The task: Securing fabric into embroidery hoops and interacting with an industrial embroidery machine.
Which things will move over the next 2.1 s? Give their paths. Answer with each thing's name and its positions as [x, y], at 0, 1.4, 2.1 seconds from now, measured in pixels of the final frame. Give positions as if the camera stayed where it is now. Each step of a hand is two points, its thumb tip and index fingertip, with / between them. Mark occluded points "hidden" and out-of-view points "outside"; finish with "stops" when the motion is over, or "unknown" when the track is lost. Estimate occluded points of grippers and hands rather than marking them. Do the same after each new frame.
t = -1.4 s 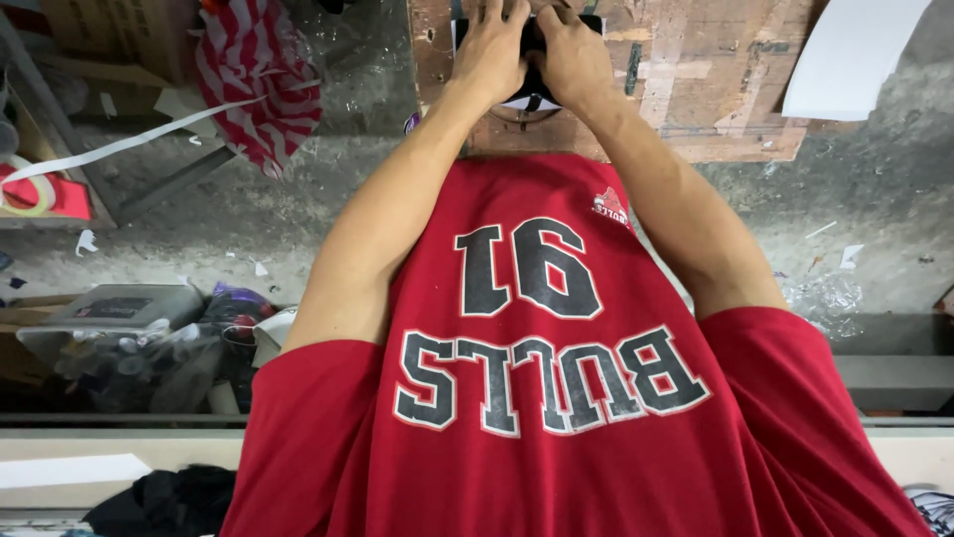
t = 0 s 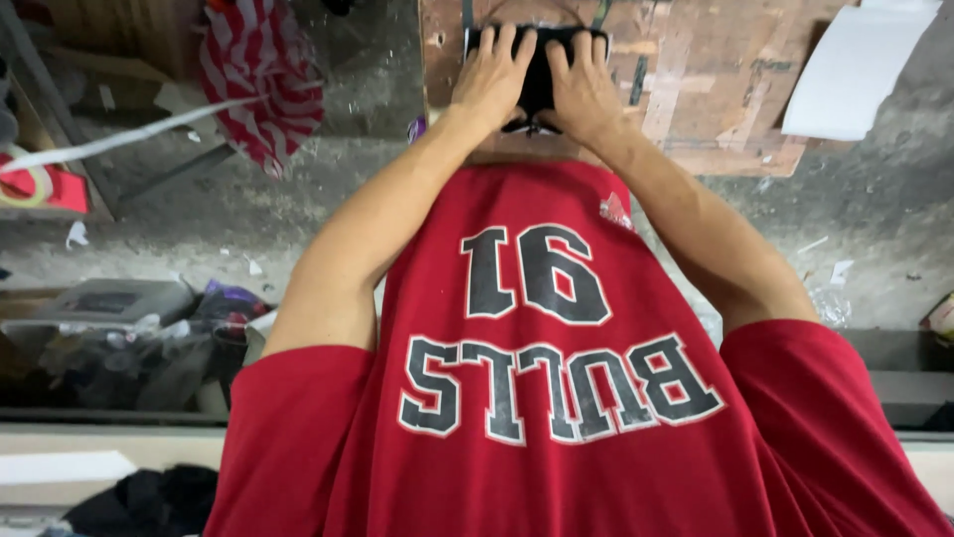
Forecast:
brown round embroidery hoop: [534, 54] [539, 34] [535, 65]
left hand: [510, 105]/[529, 30] [505, 14]/outside [504, 30]/outside
right hand: [534, 114]/[549, 42] [618, 30]/outside [600, 44]/outside

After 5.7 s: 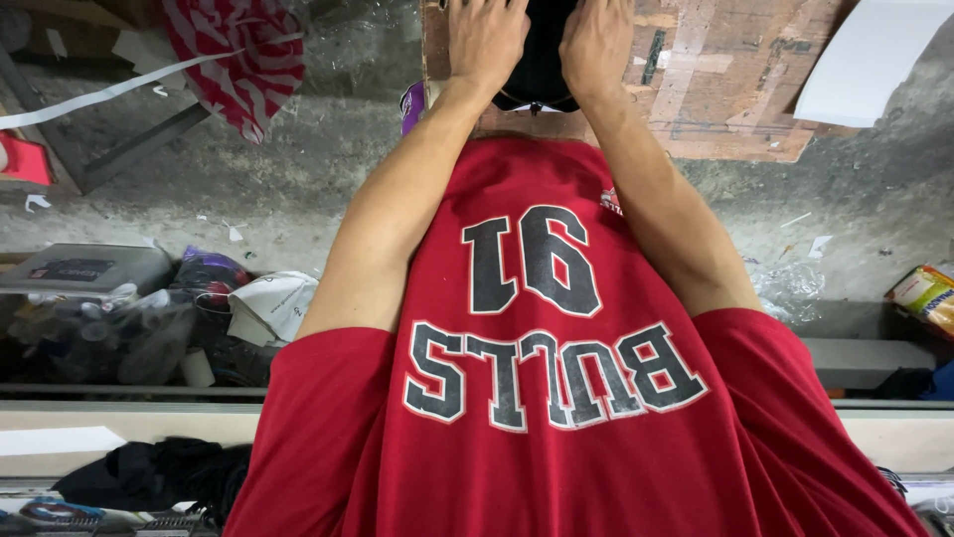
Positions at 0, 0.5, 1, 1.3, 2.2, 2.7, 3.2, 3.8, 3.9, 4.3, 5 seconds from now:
brown round embroidery hoop: hidden hidden [538, 45] [535, 45] [537, 33] [542, 43] [537, 35] [548, 32] [548, 27] [545, 29] [545, 40]

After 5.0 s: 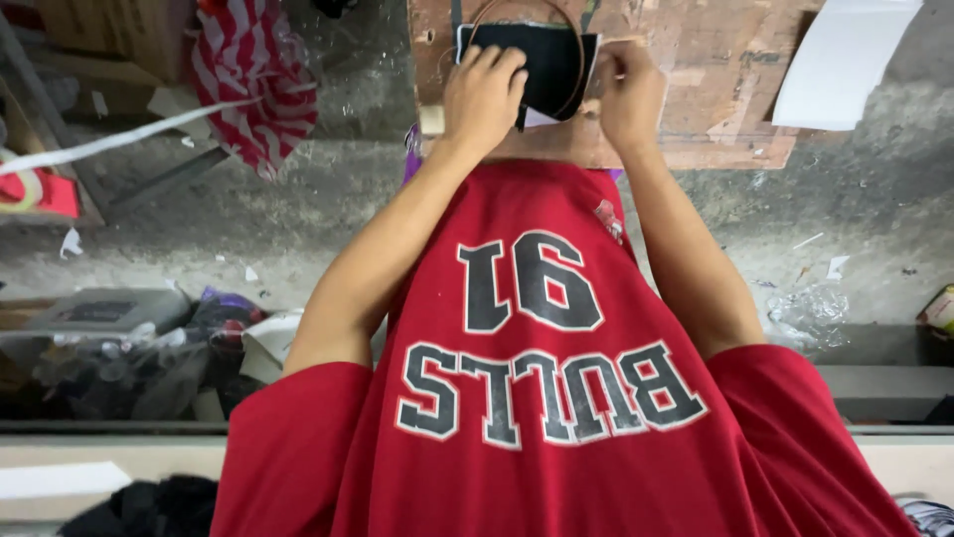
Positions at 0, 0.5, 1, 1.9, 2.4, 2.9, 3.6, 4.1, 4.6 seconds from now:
black fabric piece with white backing: [534, 69] [529, 73] [516, 73] [520, 70] [527, 75] [524, 73] [522, 80] [521, 80] [514, 79]
left hand: [524, 79]/[520, 75] [483, 25]/[484, 21] [465, 66]/[474, 32] [472, 51]/[458, 42] [467, 64]/[472, 67] [456, 74]/[456, 59] [467, 80]/[454, 82] [466, 96]/[463, 96] [474, 96]/[462, 106]
right hand: [601, 69]/[594, 62] [586, 60]/[592, 52] [497, 74]/outside [483, 75]/outside [482, 83]/[504, 4] [472, 96]/outside [483, 82]/[503, 1] [490, 101]/[500, 11] [490, 91]/[496, 7]

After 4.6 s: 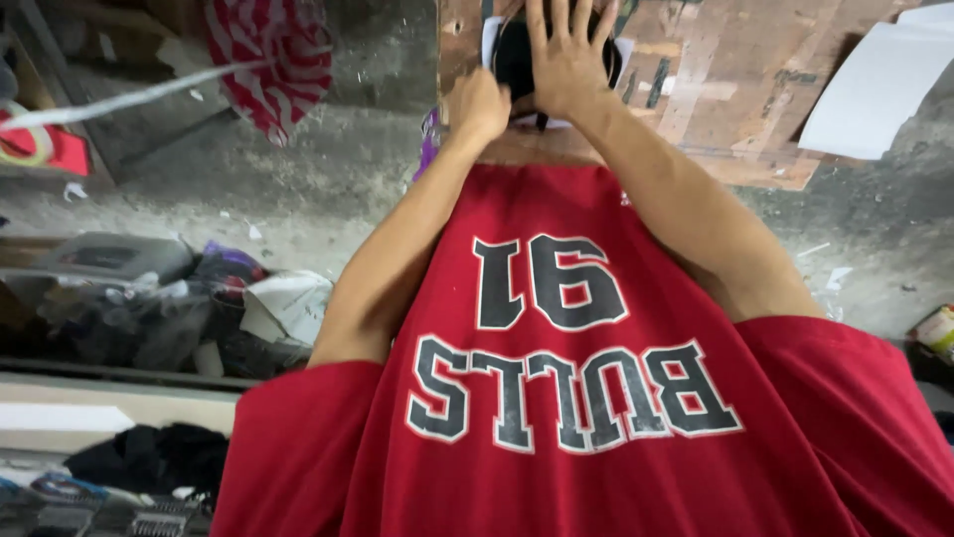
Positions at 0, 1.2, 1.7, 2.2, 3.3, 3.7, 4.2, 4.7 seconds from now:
left hand: [504, 81]/[491, 90] [627, 33]/[605, 28] [604, 102]/[600, 3] [610, 106]/outside [609, 102]/outside [601, 95]/outside [605, 108]/outside [596, 116]/outside
right hand: [522, 81]/outside [654, 66]/[646, 51] [606, 41]/[626, 29] [614, 37]/[627, 54] [612, 43]/[629, 46] [612, 51]/[634, 65] [614, 46]/[638, 57] [604, 80]/[626, 95]

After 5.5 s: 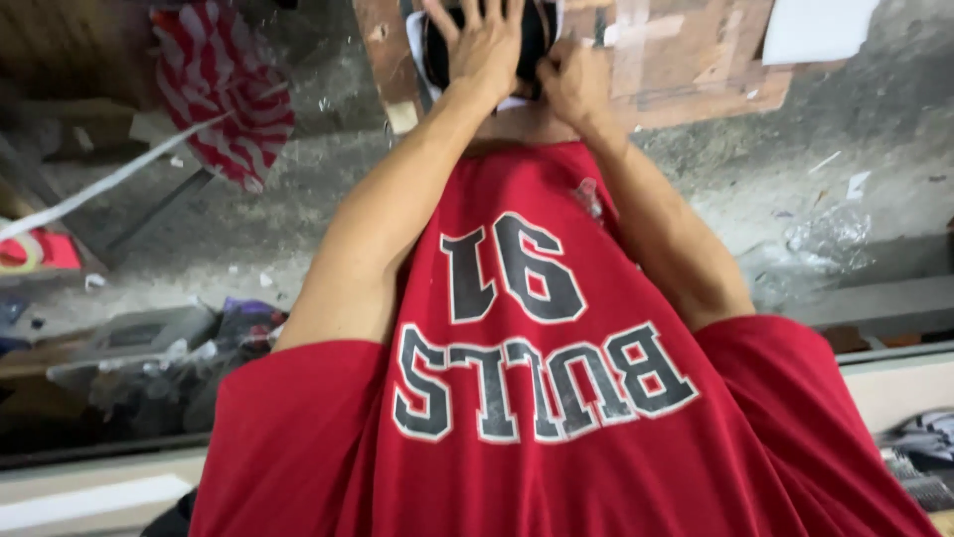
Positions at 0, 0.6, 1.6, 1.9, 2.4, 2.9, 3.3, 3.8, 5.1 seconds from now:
left hand: [523, 98]/outside [512, 101]/outside [557, 61]/outside [547, 62]/outside [550, 63]/outside [461, 72]/outside [479, 101]/outside [451, 89]/[428, 94] [439, 34]/[417, 17]
right hand: [542, 71]/[553, 83] [536, 88]/[546, 101] [541, 20]/[562, 28] [541, 20]/[556, 26] [536, 19]/[562, 26] [537, 81]/[550, 74] [531, 89]/[576, 47] [544, 88]/[570, 82] [451, 69]/outside

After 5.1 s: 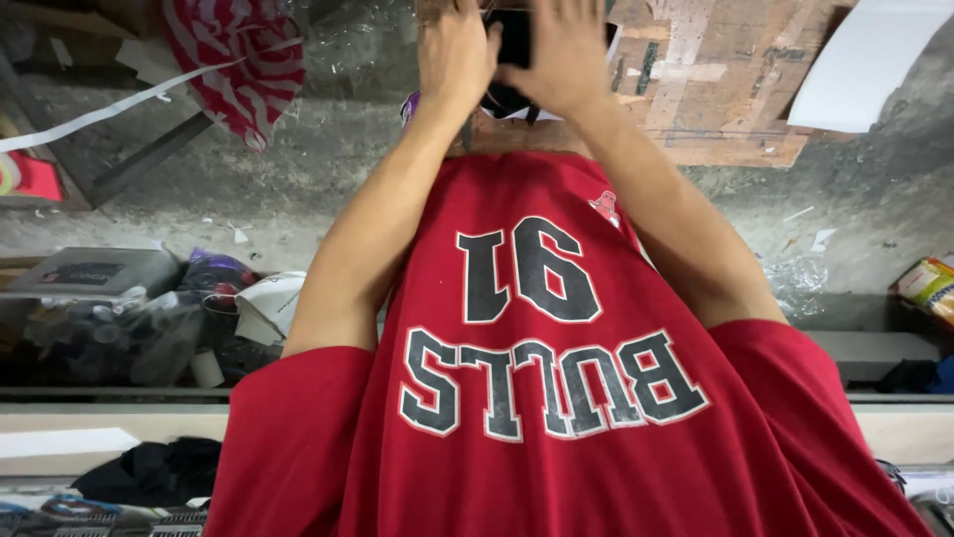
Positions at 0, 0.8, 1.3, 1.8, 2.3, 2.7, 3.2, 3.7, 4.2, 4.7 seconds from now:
black fabric piece with white backing: [531, 63] [534, 51] [536, 50] [537, 68] [535, 63] [536, 83] [531, 56] [531, 80] [538, 55] [539, 54]
left hand: [491, 26]/[472, 5] [487, 66]/[492, 52] [517, 106]/[517, 106] [503, 43]/[499, 40] unknown
right hand: [498, 65]/outside [556, 27]/outside [548, 104]/[558, 116] [613, 25]/[603, 31] outside outside [570, 16]/outside [577, 31]/outside [570, 106]/[597, 86] [559, 100]/[602, 78]

